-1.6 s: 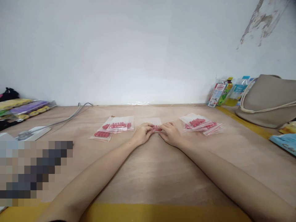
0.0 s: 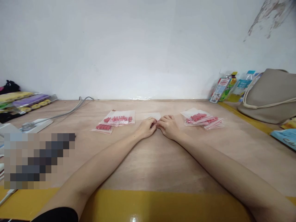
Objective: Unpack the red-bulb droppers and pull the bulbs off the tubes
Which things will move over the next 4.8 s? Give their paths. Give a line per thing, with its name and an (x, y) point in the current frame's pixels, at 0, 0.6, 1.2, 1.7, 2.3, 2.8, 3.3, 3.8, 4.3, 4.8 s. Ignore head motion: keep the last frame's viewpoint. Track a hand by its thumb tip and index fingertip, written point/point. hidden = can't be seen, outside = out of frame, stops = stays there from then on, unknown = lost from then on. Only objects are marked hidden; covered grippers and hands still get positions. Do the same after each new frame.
clear zip bag of droppers: (152, 119) (156, 124) (158, 124) (157, 126) (158, 126) (158, 126) (158, 125) (157, 126) stops
pair of red-bulb droppers: hidden hidden hidden hidden (161, 125) (162, 124) (177, 112) (173, 120) (174, 122) (175, 122)
left hand: (156, 125)/(158, 126) (152, 121)/(153, 117) (151, 127)/(154, 119) (152, 129)/(153, 125) (152, 128)/(153, 122) (152, 128)/(152, 122) (147, 127)/(153, 122) (145, 127)/(152, 123) (149, 126)/(152, 124) (147, 128)/(151, 121)
right hand: (158, 124)/(158, 126) (165, 125)/(166, 128) (167, 124)/(164, 118) (164, 125)/(160, 123) (161, 126)/(160, 125) (162, 127)/(162, 123) (180, 109)/(181, 107) (176, 124)/(169, 123) (177, 128)/(170, 124) (174, 127)/(172, 124)

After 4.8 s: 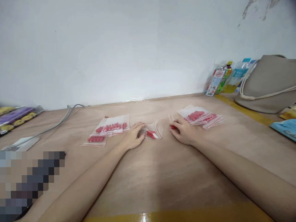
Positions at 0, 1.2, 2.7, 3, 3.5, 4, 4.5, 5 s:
clear zip bag of droppers: (153, 131) (149, 131) (152, 132) (152, 133) (151, 131) (149, 130) (146, 135) (142, 132)
pair of red-bulb droppers: (151, 134) (150, 132) (165, 123) (168, 124) (165, 122) stops
red-bulb dropper: hidden hidden (156, 135) (156, 135) (157, 134) (179, 115) (179, 119) (180, 123)
right hand: (172, 129)/(169, 126) (153, 134)/(150, 135) (167, 128)/(167, 127) (165, 127)/(165, 128) (162, 135)/(163, 136) (186, 119)/(187, 121) (162, 134)/(160, 131) (153, 144)/(150, 136)

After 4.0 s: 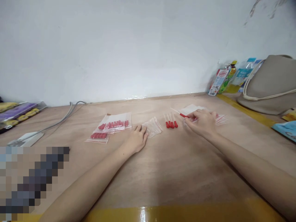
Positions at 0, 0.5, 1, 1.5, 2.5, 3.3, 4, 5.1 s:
clear zip bag of droppers: (151, 128) (148, 133) (144, 130) (134, 125) (130, 128) stops
clear zip bag of droppers: (116, 123) (116, 123) (116, 123) (116, 123) hidden (152, 123) stops
red-bulb dropper: (180, 114) (181, 118) (182, 122) stops
left hand: (148, 133)/(147, 128) (150, 132)/(152, 127) (152, 134)/(148, 124) (138, 122)/(136, 122) unknown
right hand: (187, 118)/(188, 120) (164, 132)/(161, 130) (154, 142)/(151, 134) (155, 143)/(152, 139) (155, 143)/(152, 139) (162, 131)/(159, 128) (159, 130)/(158, 130) (157, 129)/(157, 131)

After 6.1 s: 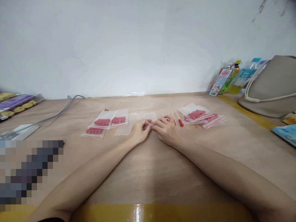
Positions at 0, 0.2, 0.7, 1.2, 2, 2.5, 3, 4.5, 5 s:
clear zip bag of droppers: (149, 120) (149, 121) (148, 125) (149, 127) (148, 127) (148, 127) (149, 127) (144, 122) (143, 121)
pair of red-bulb droppers: hidden hidden hidden hidden hidden hidden hidden (169, 123) (159, 124)
left hand: (151, 125)/(152, 127) (149, 122)/(149, 124) (147, 125)/(149, 121) (148, 130)/(150, 121) (148, 130)/(149, 120) (148, 130)/(149, 121) (148, 130)/(149, 122) (142, 125)/(141, 118) (141, 124)/(139, 118)
right hand: (155, 126)/(152, 128) (153, 128)/(152, 130) (158, 126)/(156, 127) (157, 128)/(156, 123) (154, 128)/(157, 126) (154, 128)/(157, 127) (157, 124)/(158, 124) (167, 117)/(163, 115) (161, 124)/(159, 122)

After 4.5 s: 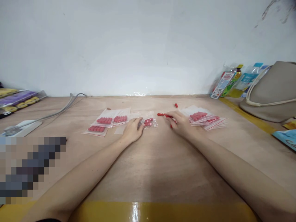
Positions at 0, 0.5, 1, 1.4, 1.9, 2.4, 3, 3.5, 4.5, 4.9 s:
clear zip bag of droppers: (147, 122) (146, 121) (146, 121) (145, 121) (138, 122) (138, 122) (138, 122) (138, 122) (138, 122) (143, 123)
red-bulb dropper: (164, 115) (164, 115) (164, 115) (164, 115) (164, 115) (164, 113) (167, 122) (164, 123) stops
red-bulb dropper: (177, 108) (177, 108) (176, 104) (175, 102) hidden hidden (172, 115) (165, 121) (168, 124) (167, 124)
pair of red-bulb droppers: (171, 124) (161, 125) (161, 124) (161, 124) (161, 124) (162, 123) (160, 123) (159, 123) (161, 123) (159, 122)
left hand: (144, 124)/(143, 118) (143, 124)/(141, 118) (143, 124)/(143, 119) (143, 124)/(142, 118) (153, 128)/(156, 121) (162, 130)/(166, 126) (162, 127)/(166, 124) (160, 127)/(161, 124) (162, 127)/(164, 124) (150, 126)/(149, 119)
right hand: (169, 118)/(165, 116) (163, 125)/(161, 122) unknown

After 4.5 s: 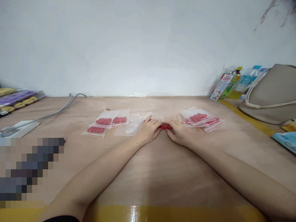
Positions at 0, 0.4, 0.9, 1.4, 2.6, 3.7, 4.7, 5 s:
clear zip bag of droppers: (138, 125) (143, 124) (145, 124) (144, 125) (144, 123) (145, 121) (144, 121) (141, 122)
bunch of red-bulb droppers: (146, 123) (146, 123) (147, 124) (148, 124) (153, 120) (161, 123) stops
left hand: (162, 128)/(164, 125) (150, 128)/(149, 120) (144, 129)/(145, 124) (143, 128)/(143, 124) (142, 128)/(142, 120) (141, 127)/(140, 120) (145, 130)/(142, 119) (142, 128)/(143, 126)
right hand: (169, 130)/(162, 124) (166, 129)/(163, 127) (154, 120)/(152, 120) (147, 130)/(150, 124) (153, 123)/(154, 121) (170, 125)/(167, 122) (146, 139)/(145, 129) (142, 142)/(142, 130)

